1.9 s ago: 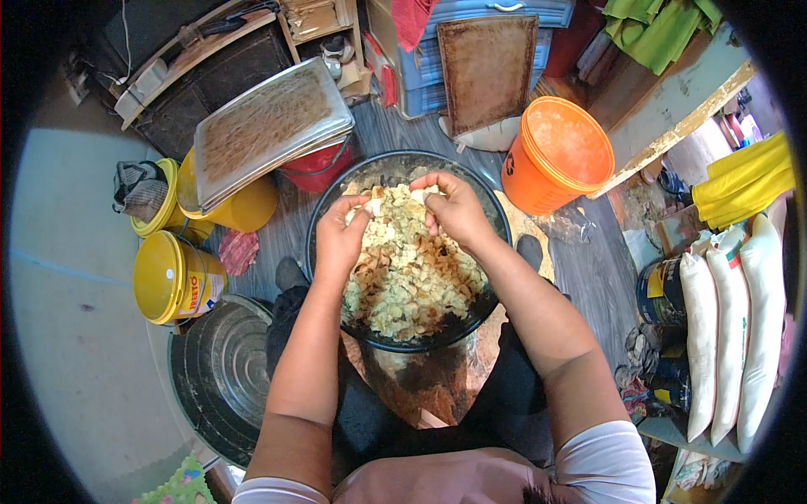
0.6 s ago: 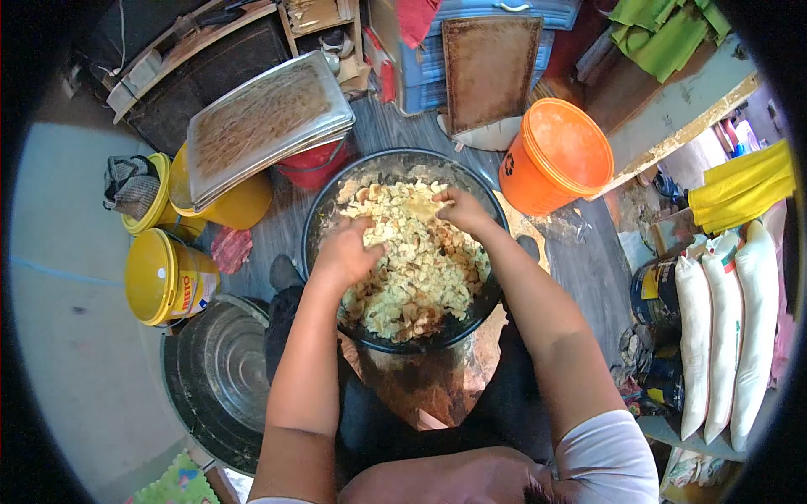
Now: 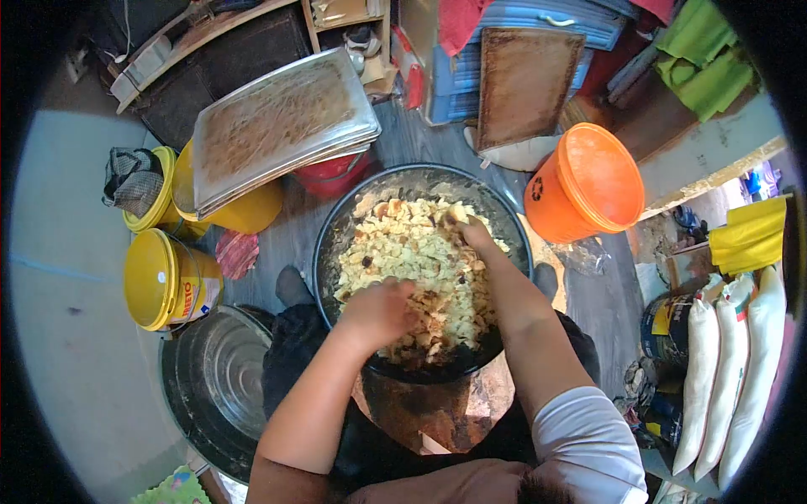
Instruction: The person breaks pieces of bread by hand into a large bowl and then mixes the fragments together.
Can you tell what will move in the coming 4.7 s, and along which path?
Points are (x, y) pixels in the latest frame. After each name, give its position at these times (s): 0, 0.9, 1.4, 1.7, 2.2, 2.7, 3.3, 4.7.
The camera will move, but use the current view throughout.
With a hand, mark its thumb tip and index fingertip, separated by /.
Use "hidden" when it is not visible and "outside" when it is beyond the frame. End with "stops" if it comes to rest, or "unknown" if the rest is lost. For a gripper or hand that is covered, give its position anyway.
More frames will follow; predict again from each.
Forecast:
heap of bread fragments: (419, 271) (431, 309) stops
white bread chunk with brown crust: hidden (441, 292) (451, 267) (446, 274) (436, 272) (435, 273) (449, 273) (442, 268)
left hand: (415, 316)/(406, 289) (432, 307)/(427, 266) (448, 282)/(449, 256) (433, 279)/(432, 257) (427, 279)/(422, 250) (427, 262)/(427, 242) (445, 278)/(450, 244) (427, 269)/(433, 254)
right hand: (454, 221)/(462, 213) (485, 293)/(474, 256) (459, 272)/(459, 244) (467, 275)/(457, 257) (444, 289)/(446, 255) (445, 268)/(461, 267) (466, 264)/(460, 246) (473, 255)/(475, 235)

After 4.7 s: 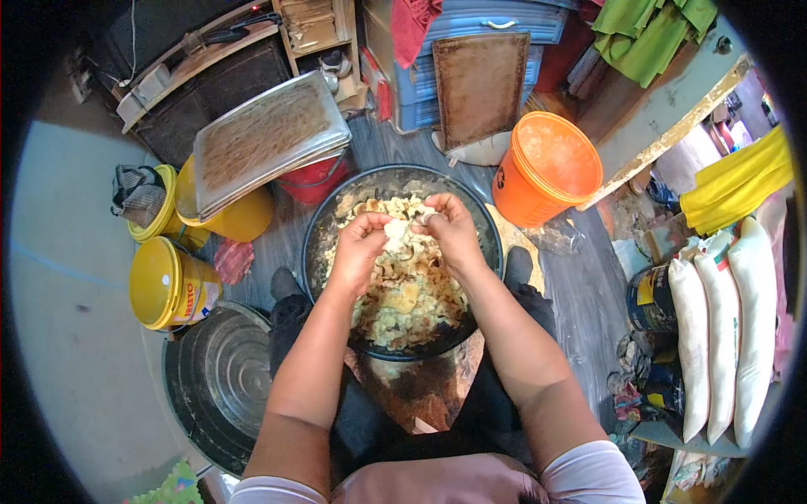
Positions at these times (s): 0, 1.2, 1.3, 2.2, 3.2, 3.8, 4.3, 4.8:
heap of bread fragments: (403, 280) (403, 280) (403, 280) (403, 280) (403, 280) (403, 280) (403, 280) (403, 257)
yellowish bread chunk: (403, 297) (397, 310) (388, 280) (420, 236) (409, 233) (404, 228) (392, 225) hidden
left hand: (387, 232)/(391, 220) (341, 218)/(336, 213) (355, 235)/(347, 225) (409, 230)/(414, 215) (412, 238)/(406, 224) (401, 226)/(397, 219) (377, 217)/(375, 214) (375, 243)/(361, 228)
right hand: (423, 218)/(422, 201) (410, 301)/(408, 288) (401, 283)/(401, 271) (416, 223)/(417, 215) (410, 229)/(409, 218) (403, 233)/(404, 221) (397, 231)/(399, 218) (395, 294)/(390, 274)

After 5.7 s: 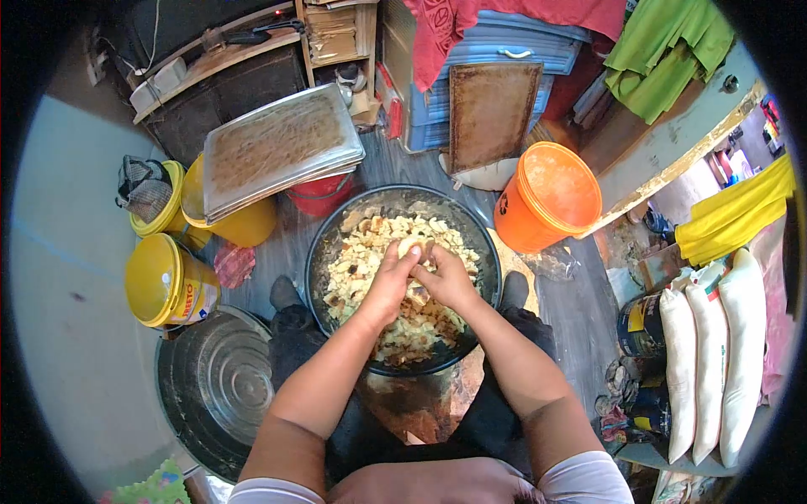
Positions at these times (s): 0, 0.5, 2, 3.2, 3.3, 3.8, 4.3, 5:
left hand: (416, 246)/(417, 239) (404, 246)/(394, 231) (396, 237)/(399, 240) (401, 256)/(399, 233) (417, 257)/(413, 236) (405, 254)/(406, 235) (407, 248)/(409, 239) (421, 253)/(410, 250)
right hand: (412, 261)/(420, 249) (417, 248)/(413, 236) (416, 243)/(415, 240) (435, 241)/(429, 228) (431, 245)/(428, 230) (422, 238)/(416, 238) (419, 249)/(418, 244) (414, 266)/(417, 255)

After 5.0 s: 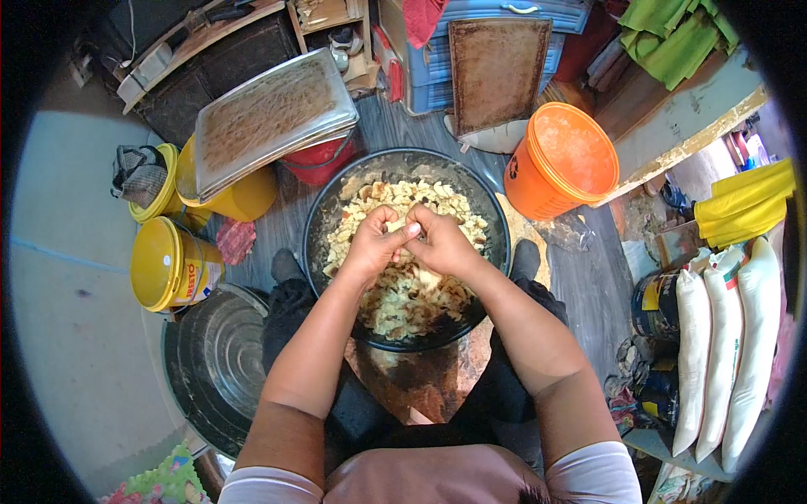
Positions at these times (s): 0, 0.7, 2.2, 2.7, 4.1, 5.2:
heap of bread fragments: (409, 270) (415, 241) (407, 271) stops
left hand: (415, 222)/(403, 219) (363, 196)/(352, 197) (398, 235)/(401, 220) (388, 225)/(389, 219) (401, 219)/(400, 225) (402, 239)/(413, 218)
right hand: (408, 237)/(411, 224) (437, 277)/(426, 254) (416, 225)/(405, 215) (408, 225)/(396, 204) (403, 238)/(399, 207) (404, 246)/(404, 228)

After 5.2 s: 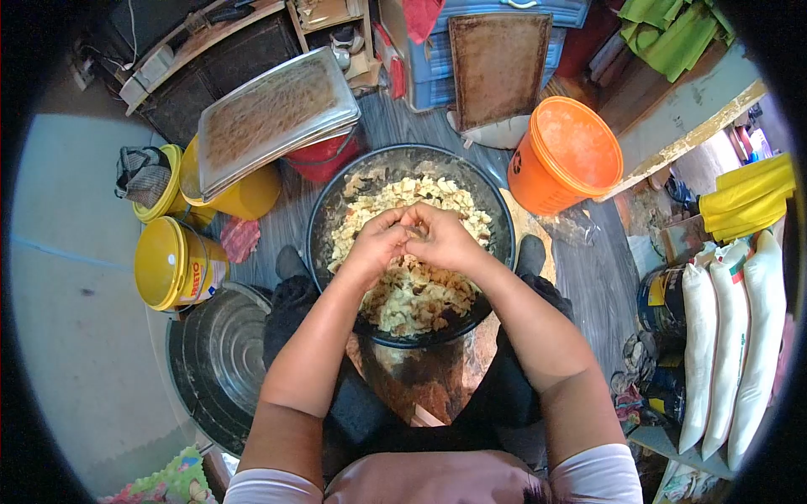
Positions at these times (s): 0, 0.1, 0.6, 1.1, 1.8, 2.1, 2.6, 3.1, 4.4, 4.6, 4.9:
heap of bread fragments: (411, 267) (411, 267) (411, 267) (411, 267) (411, 267) (411, 267) (411, 267) (411, 267) (411, 252) (415, 248) (406, 242)
left hand: (405, 232)/(416, 212) (407, 231)/(417, 213) (402, 215)/(405, 211) (418, 225)/(410, 219) (403, 224)/(397, 220) (392, 220)/(394, 203) (394, 220)/(397, 200) (394, 227)/(397, 201) (336, 207)/(333, 193) (351, 213)/(352, 201) (357, 225)/(354, 205)
right hand: (407, 239)/(406, 222) (404, 235)/(405, 223) (416, 207)/(412, 204) (415, 216)/(418, 206) (408, 232)/(409, 224) (419, 212)/(418, 205) (400, 237)/(394, 211) (403, 230)/(402, 210) (428, 275)/(424, 258) (392, 318)/(387, 284) (393, 272)/(389, 237)

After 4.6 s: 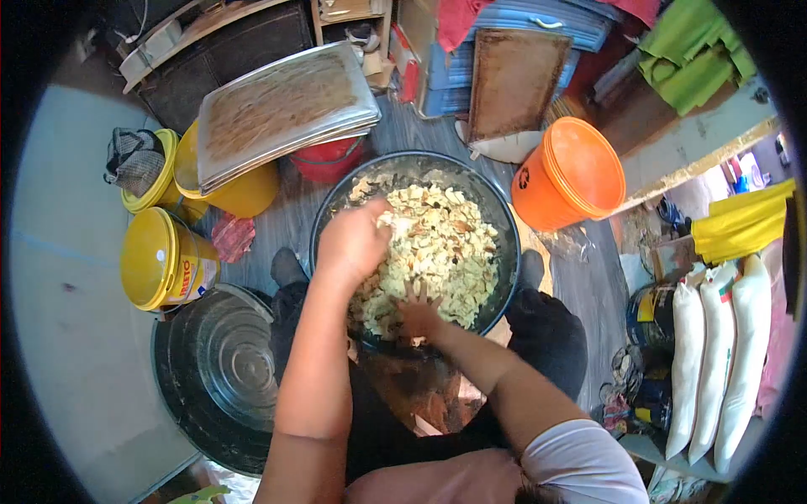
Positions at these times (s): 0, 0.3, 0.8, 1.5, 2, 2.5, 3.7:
large black bowl: (415, 253) (415, 253) (415, 253) (415, 253) (415, 253) (415, 253) (438, 250)
heap of bread fragments: (424, 258) (421, 253) (426, 253) (426, 286) (430, 305) stops
left hand: (385, 223)/(385, 210) (386, 235)/(381, 213) (397, 238)/(385, 218) (388, 253)/(377, 234) (368, 314)/(415, 313) (377, 334)/(381, 324) (344, 289)/(334, 265)
right hand: (399, 330)/(394, 294) (400, 281)/(396, 245) (402, 307)/(408, 271) (442, 225)/(455, 203) (392, 388)/(390, 348) (426, 370)/(433, 367) (461, 320)/(455, 291)

